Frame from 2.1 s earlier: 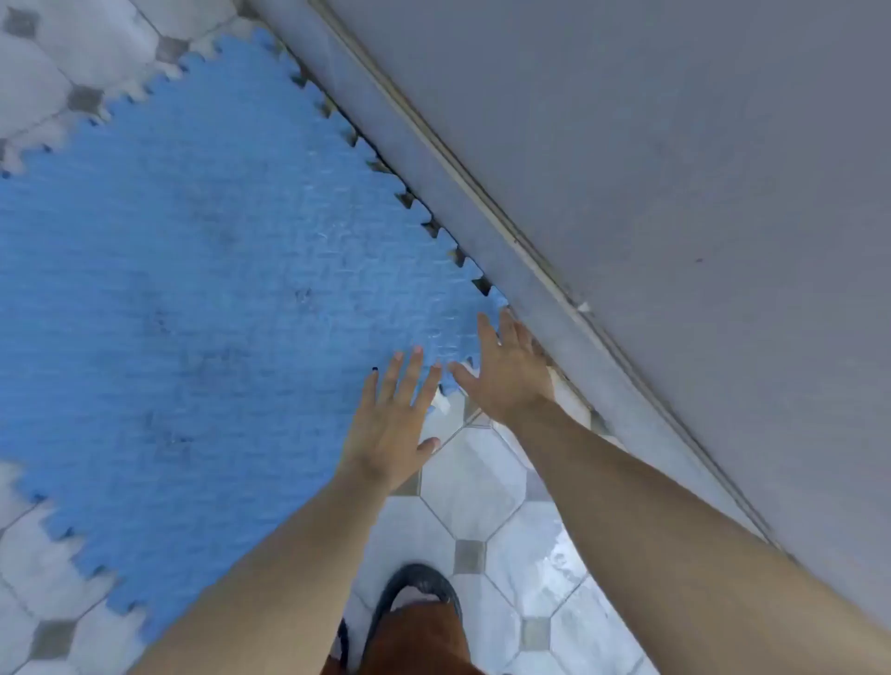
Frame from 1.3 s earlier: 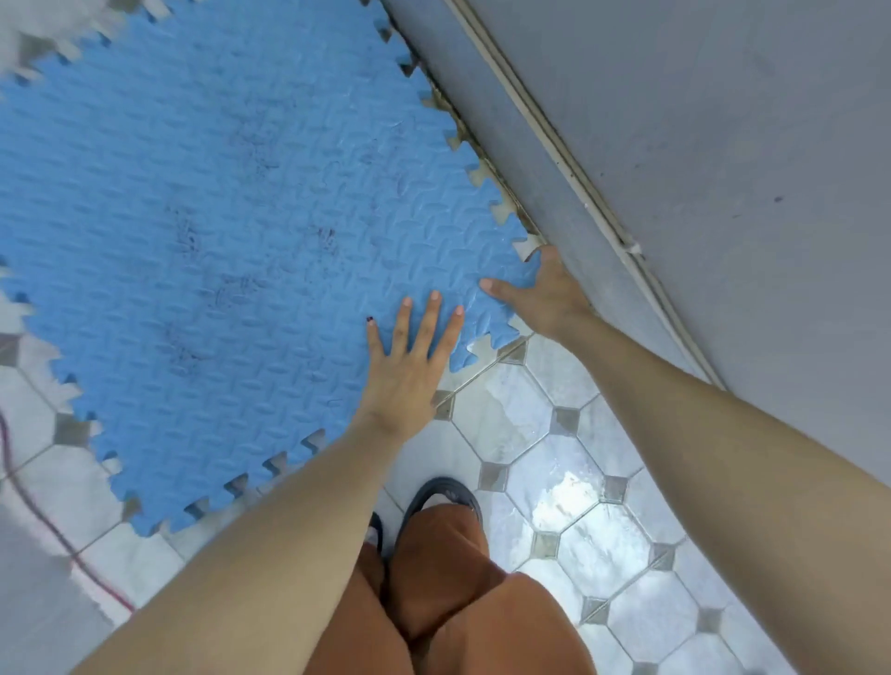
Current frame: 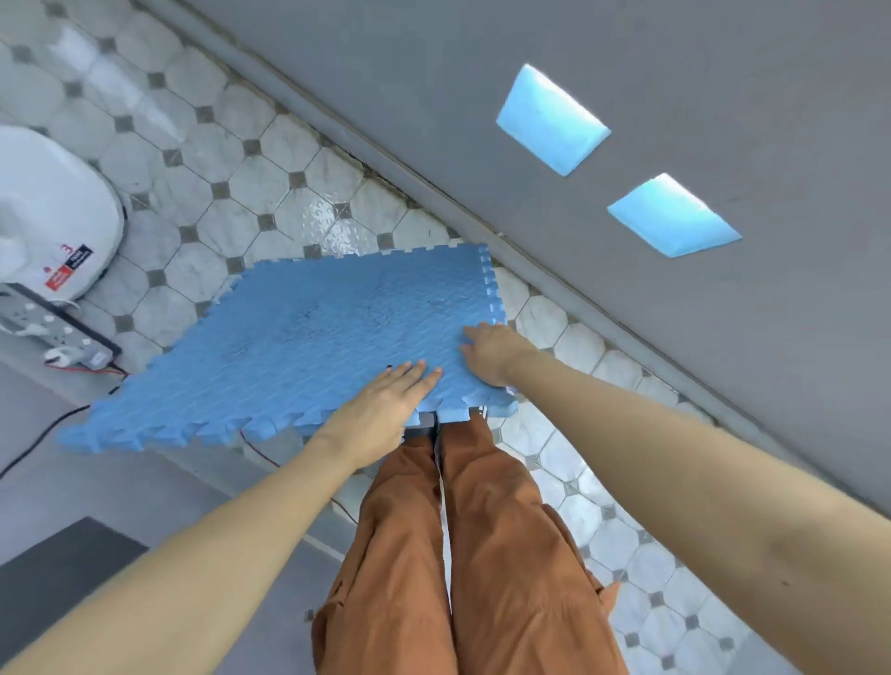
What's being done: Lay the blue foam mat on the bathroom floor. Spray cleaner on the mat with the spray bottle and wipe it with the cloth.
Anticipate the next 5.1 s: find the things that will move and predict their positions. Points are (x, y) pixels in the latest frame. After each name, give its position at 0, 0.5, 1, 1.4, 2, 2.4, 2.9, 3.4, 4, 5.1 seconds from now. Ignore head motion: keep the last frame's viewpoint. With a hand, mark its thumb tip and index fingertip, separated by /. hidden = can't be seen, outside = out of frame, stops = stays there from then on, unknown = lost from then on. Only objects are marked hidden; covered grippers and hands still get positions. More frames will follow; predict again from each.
blue foam puzzle mat: (327, 334) (546, 383) (779, 590) (813, 666) (814, 633) (722, 611) (670, 563) (678, 559) stops
left hand: (392, 407)/(438, 355) (577, 486)/(656, 486) outside outside (757, 658)/(770, 667) (680, 576)/(708, 599) (641, 536)/(657, 538) (679, 558)/(699, 552) outside outside
right hand: (471, 340)/(475, 337) (656, 484)/(648, 506) outside outside outside outside (586, 601)/(599, 610) (624, 609)/(633, 624) outside outside

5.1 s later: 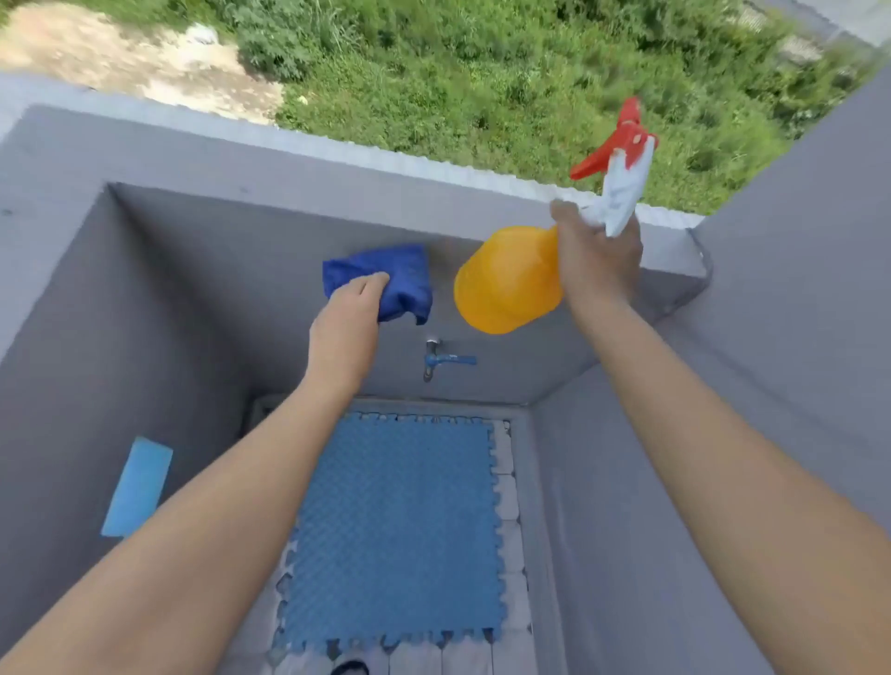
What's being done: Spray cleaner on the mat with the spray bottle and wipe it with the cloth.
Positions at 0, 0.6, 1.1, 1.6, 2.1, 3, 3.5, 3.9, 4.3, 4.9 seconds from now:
dark blue cloth: (383, 281) (329, 545) (312, 544) (317, 556) (323, 567) (314, 546) (310, 555) (311, 560) stops
yellow spray bottle: (529, 267) (454, 609) (416, 581) (409, 571) (411, 581) (452, 576) (437, 634) (429, 674) outside outside
left hand: (361, 313)/(379, 281) (305, 569)/(324, 528) (293, 567)/(302, 529) (340, 574)/(329, 542) (345, 578)/(328, 536) (332, 544)/(327, 521) (326, 555)/(319, 529) (333, 560)/(319, 532) (378, 558)/(368, 524) (415, 571)/(410, 531)
right hand: (560, 205)/(587, 189) (436, 546)/(429, 530) (391, 531)/(389, 526) (375, 522)/(382, 528) (380, 531)/(388, 533) (458, 520)/(460, 522) (395, 596)/(403, 593) (378, 645)/(387, 642) (442, 631)/(446, 637) (475, 611)/(474, 616)

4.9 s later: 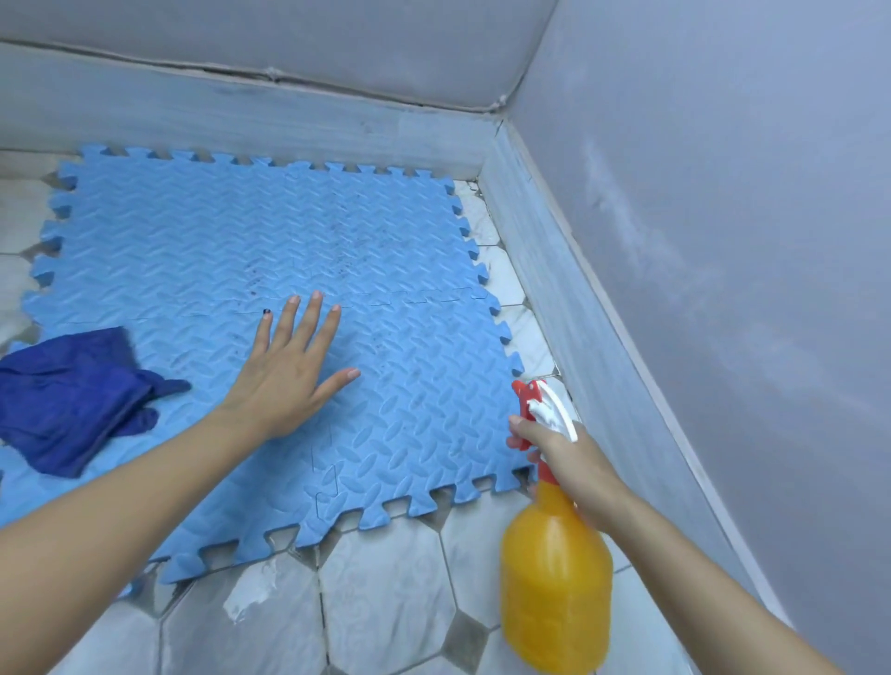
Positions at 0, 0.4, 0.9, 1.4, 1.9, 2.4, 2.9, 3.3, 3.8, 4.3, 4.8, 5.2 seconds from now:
dark blue cloth: (77, 397) (77, 397) (77, 397) (77, 397) (77, 397) (97, 381) (164, 225) (174, 241) (208, 285) (256, 214) (292, 240) (255, 191)
yellow spray bottle: (555, 564) (505, 469) (599, 492) (621, 489) (613, 487) stops
left hand: (355, 369)/(331, 306) (334, 364)/(309, 301) (452, 370)/(432, 306) (536, 394)/(523, 318) (343, 295)/(312, 210) (173, 393)/(123, 357) (208, 233)/(177, 204) (199, 237)/(172, 210) (229, 293)/(218, 256) (277, 225)/(267, 195) (314, 261)/(312, 232) (281, 191)/(254, 172)
right hand: (512, 414)/(510, 432) (478, 329)/(481, 349) (655, 389)/(643, 407) (744, 461)/(755, 408) (489, 251)/(535, 193) (316, 302)/(325, 270) (323, 300)/(328, 270) (326, 308)/(333, 280) (324, 305)/(332, 278) (327, 305)/(332, 279) (345, 289)/(341, 270) (428, 264)/(436, 249)

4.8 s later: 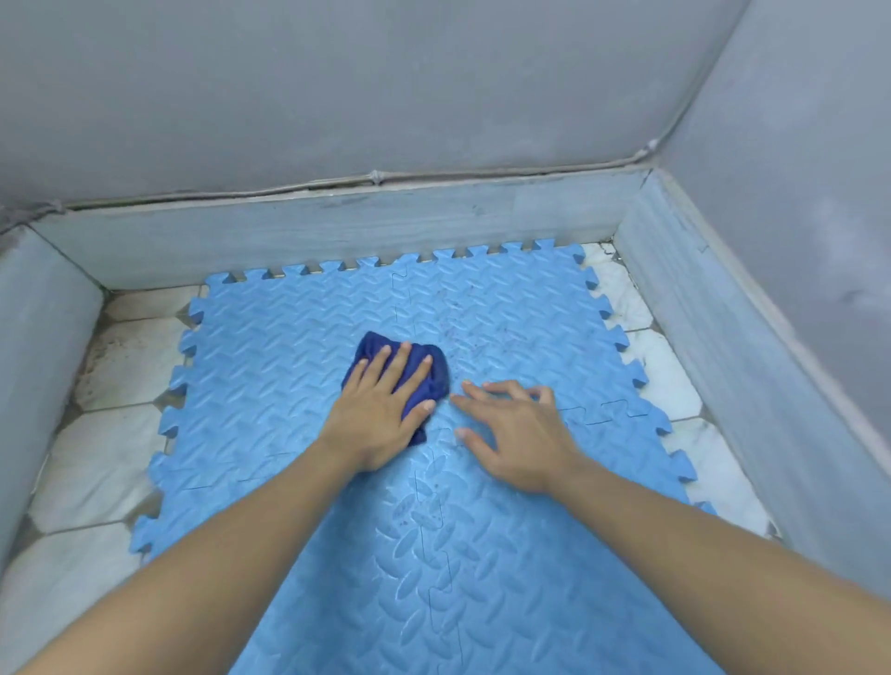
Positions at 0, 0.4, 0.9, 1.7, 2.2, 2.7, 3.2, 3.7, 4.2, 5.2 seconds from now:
dark blue cloth: (400, 379) (363, 306) (444, 289) (505, 495) outside outside (492, 414) (619, 394) (596, 554) (303, 483)
left hand: (425, 396)/(420, 348) (385, 297)/(357, 277) (452, 288)/(429, 262) (526, 549)/(521, 490) outside/(326, 627) outside/(380, 621) (500, 421)/(483, 381) (608, 401)/(602, 364) (582, 533)/(573, 479) (368, 488)/(349, 435)
right hand: (463, 426)/(455, 394) (562, 374)/(569, 346) (563, 376)/(590, 349) (563, 375)/(591, 344) (449, 488)/(479, 437) (625, 585)/(631, 529) (638, 587)/(642, 531) (674, 573)/(666, 520) (707, 563)/(695, 515) (452, 428)/(461, 389)

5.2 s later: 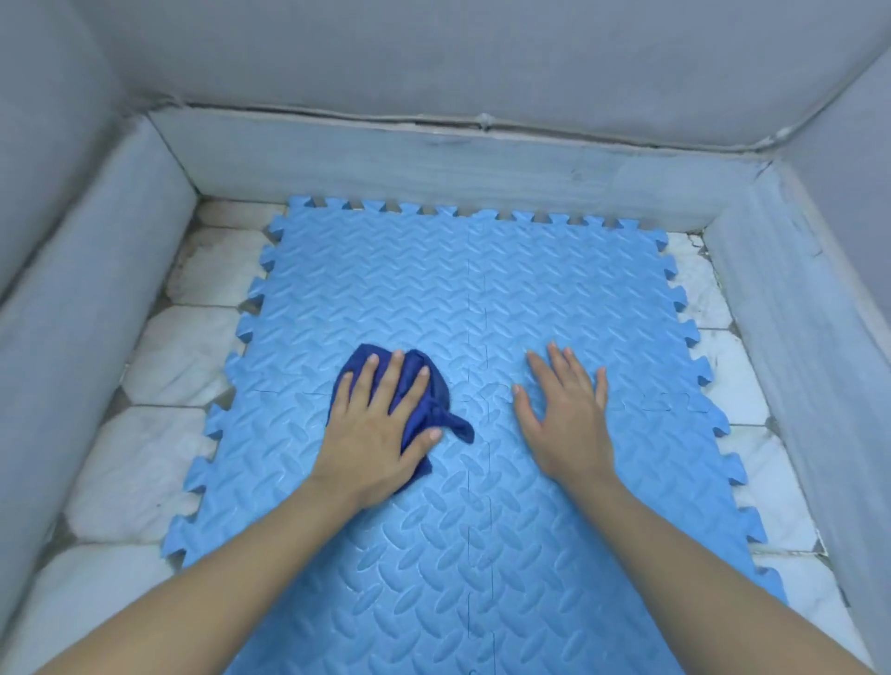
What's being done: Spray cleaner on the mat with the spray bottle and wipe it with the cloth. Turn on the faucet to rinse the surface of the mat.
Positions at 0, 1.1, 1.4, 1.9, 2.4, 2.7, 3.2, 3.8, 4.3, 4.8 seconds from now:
dark blue cloth: (398, 404) (357, 328) (357, 328) (357, 328) (357, 328) (357, 328) (405, 442) (443, 232) (410, 213) (515, 204)
left hand: (433, 427)/(418, 375) outside outside outside outside outside (439, 448)/(436, 380) (476, 278)/(474, 262) (414, 263)/(409, 244) (492, 259)/(490, 233)
right hand: (520, 388)/(531, 355) outside outside outside outside outside (557, 366)/(584, 321) (570, 393)/(587, 358) (574, 395)/(591, 360) (577, 395)/(592, 359)

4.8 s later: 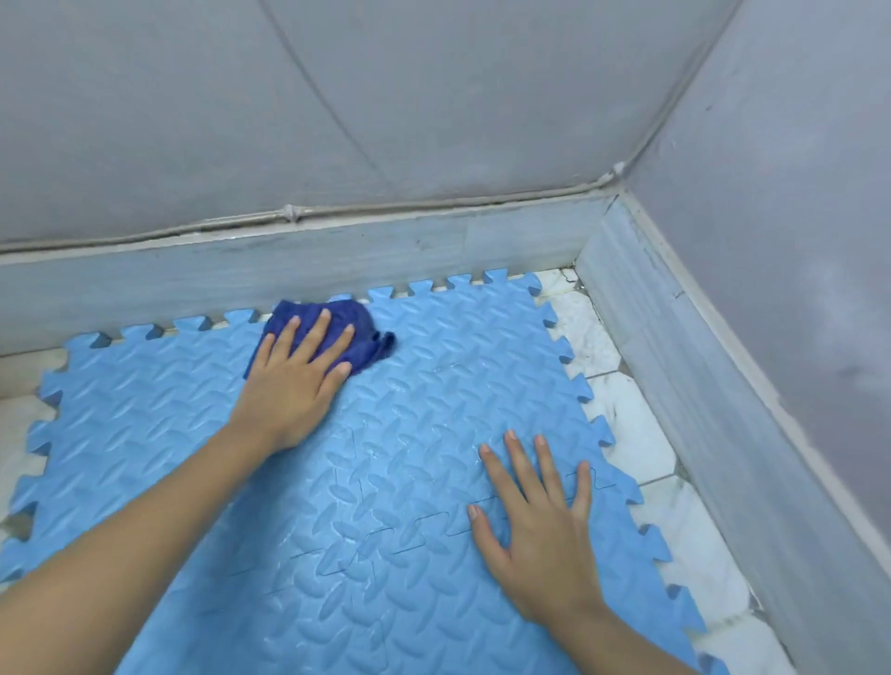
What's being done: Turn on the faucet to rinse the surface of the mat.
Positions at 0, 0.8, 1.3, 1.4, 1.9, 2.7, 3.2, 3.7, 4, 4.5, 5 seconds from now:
dark blue cloth: (320, 340) (427, 525) (526, 351) (535, 412) (546, 376) outside outside (518, 611) outside outside outside
left hand: (342, 365)/(339, 324) (444, 582)/(468, 528) (547, 373)/(547, 337) (544, 471)/(557, 429) (562, 376)/(568, 341) outside outside (506, 557)/(505, 488) outside (588, 599)/(612, 551) outside
right hand: (474, 509)/(484, 453) (609, 520)/(624, 467) (614, 509)/(620, 459) (624, 508)/(623, 460) (633, 513)/(622, 461) (627, 510)/(628, 465) outside/(635, 605) outside/(657, 597) (712, 662)/(696, 597) outside/(754, 623) outside

